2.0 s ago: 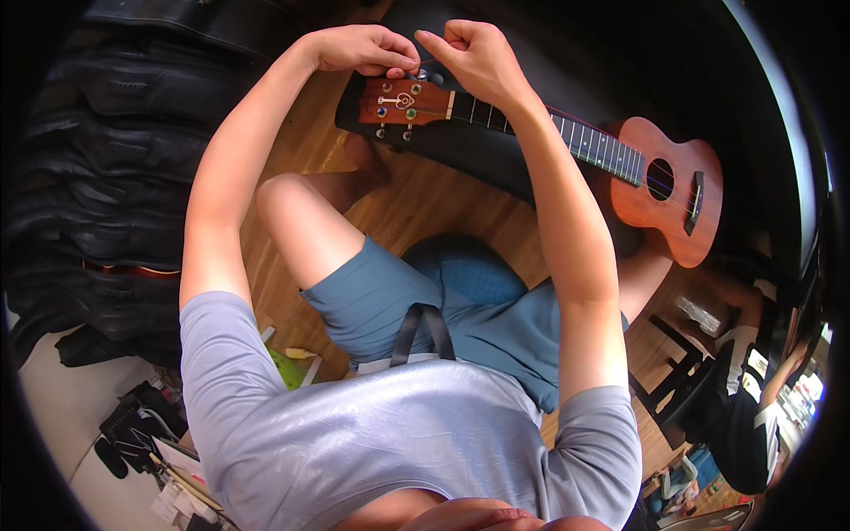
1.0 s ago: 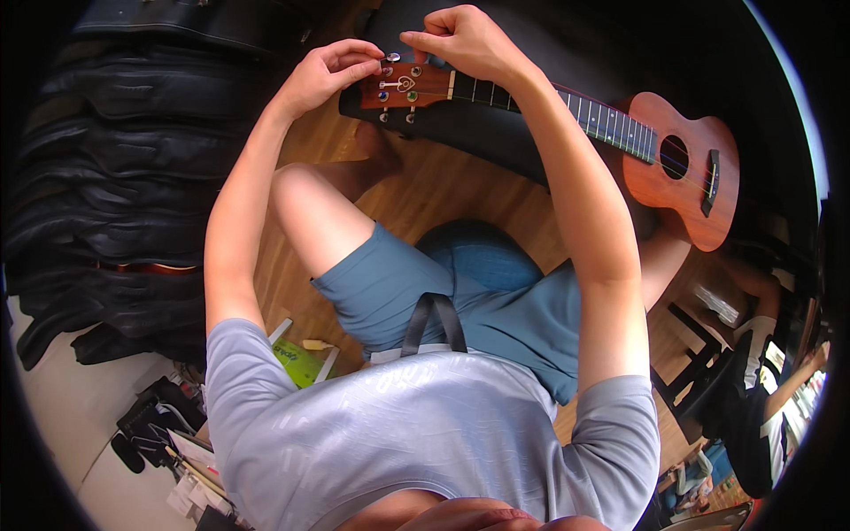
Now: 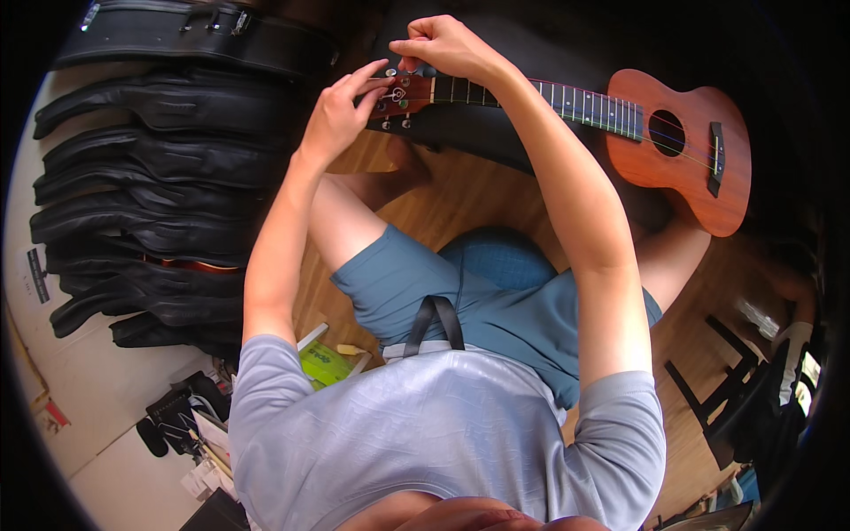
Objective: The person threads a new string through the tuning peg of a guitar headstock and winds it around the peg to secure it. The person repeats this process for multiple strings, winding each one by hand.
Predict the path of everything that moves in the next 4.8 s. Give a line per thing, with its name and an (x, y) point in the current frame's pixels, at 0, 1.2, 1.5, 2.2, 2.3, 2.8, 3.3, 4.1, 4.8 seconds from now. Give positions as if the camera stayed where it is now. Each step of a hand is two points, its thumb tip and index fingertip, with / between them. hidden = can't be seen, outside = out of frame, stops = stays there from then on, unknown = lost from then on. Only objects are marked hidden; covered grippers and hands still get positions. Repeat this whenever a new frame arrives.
red ukulele string: (534, 80) (534, 77) (535, 78) (532, 77) (531, 75) (542, 74) (574, 86) (569, 84) (562, 59)
left hand: (381, 90)/(385, 63) (396, 62)/(402, 60) (400, 60)/(405, 64) (403, 61)/(408, 65) (402, 61)/(407, 67) (403, 57)/(407, 64) (405, 52)/(412, 55) (391, 83)/(391, 79) (396, 82)/(390, 75)
right hand: (392, 45)/(428, 53) (400, 57)/(420, 62) (403, 59)/(432, 62) (387, 79)/(439, 64) (385, 81)/(439, 65) (396, 83)/(437, 65) (401, 75)/(416, 68) (403, 70)/(417, 63) (390, 67)/(410, 54)

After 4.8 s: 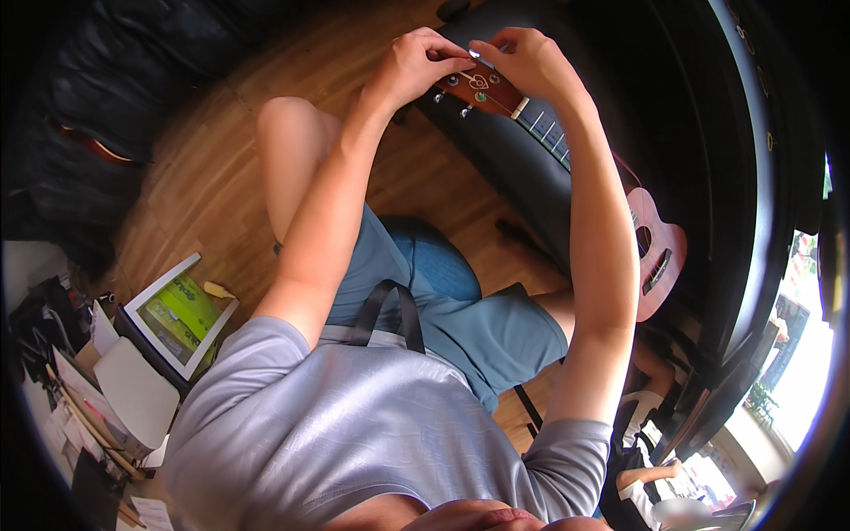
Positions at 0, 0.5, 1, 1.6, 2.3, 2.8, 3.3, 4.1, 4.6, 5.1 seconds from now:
red ukulele string: (619, 159) (637, 182) hidden hidden hidden hidden hidden hidden hidden hidden
right hand: (477, 49)/(493, 48) (485, 58)/(513, 73) (485, 28)/(497, 46) (472, 46)/(495, 56) (465, 23)/(485, 38) (503, 36)/(511, 57) (507, 49)/(529, 73) (480, 58)/(483, 54) (488, 68)/(493, 66) (489, 66)/(494, 65)

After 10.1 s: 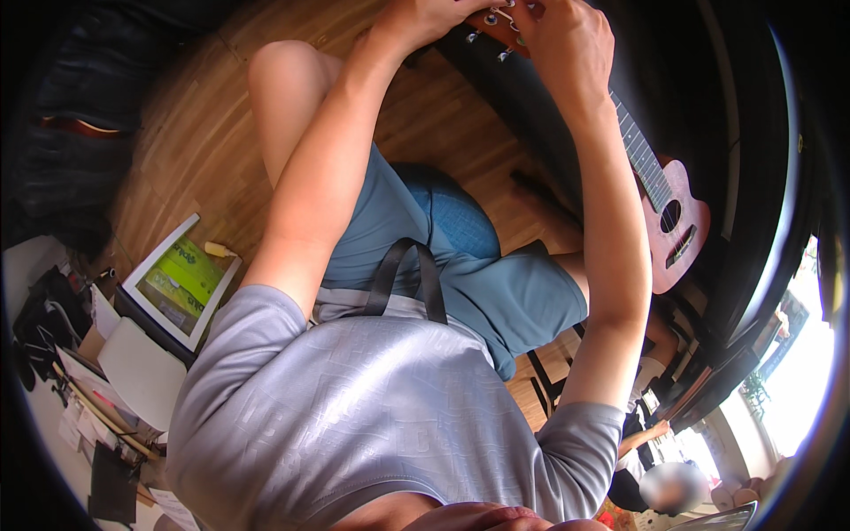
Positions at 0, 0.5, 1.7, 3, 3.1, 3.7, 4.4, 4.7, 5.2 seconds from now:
red ukulele string: hidden hidden (576, 136) (562, 134) (564, 134) (548, 131) (531, 144) (525, 141) (519, 141)
left hand: outside outside outside (508, 8)/(490, 0) (506, 7)/outside outside outside outside outside
right hand: (525, 6)/(533, 10) (526, 4)/(535, 10) (514, 15)/(520, 16) (507, 20)/(510, 39) (506, 22)/(510, 39) (494, 68)/(502, 65) (494, 100)/(498, 94) stops

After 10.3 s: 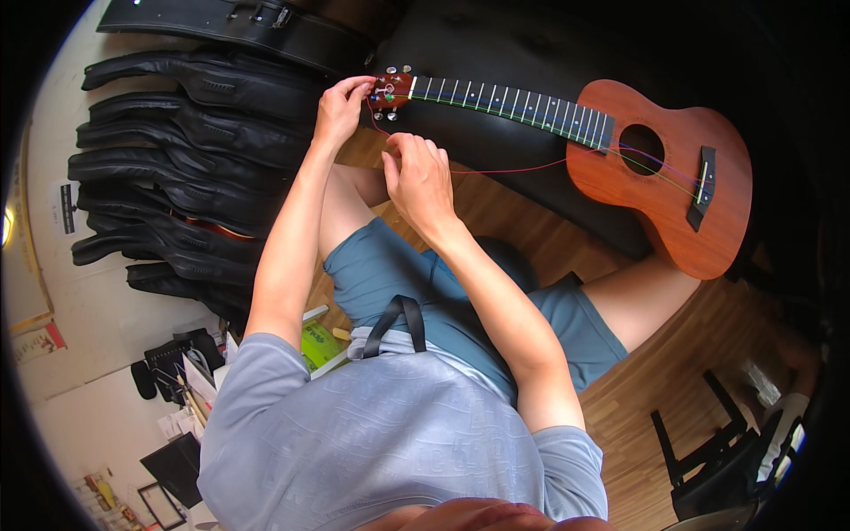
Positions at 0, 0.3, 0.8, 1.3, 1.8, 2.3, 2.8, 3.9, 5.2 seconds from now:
red ukulele string: (462, 173) (463, 171) (463, 172) (461, 172) (461, 171) (460, 171) (460, 170) (467, 174) (502, 98)
left hand: (365, 82)/(371, 79) (369, 84)/(374, 80) (368, 82)/(370, 78) (367, 83)/(372, 79) (372, 82)/(357, 75) (370, 77)/(359, 74) (368, 75)/(357, 72) (379, 79)/(365, 72) (398, 64)/(378, 60)

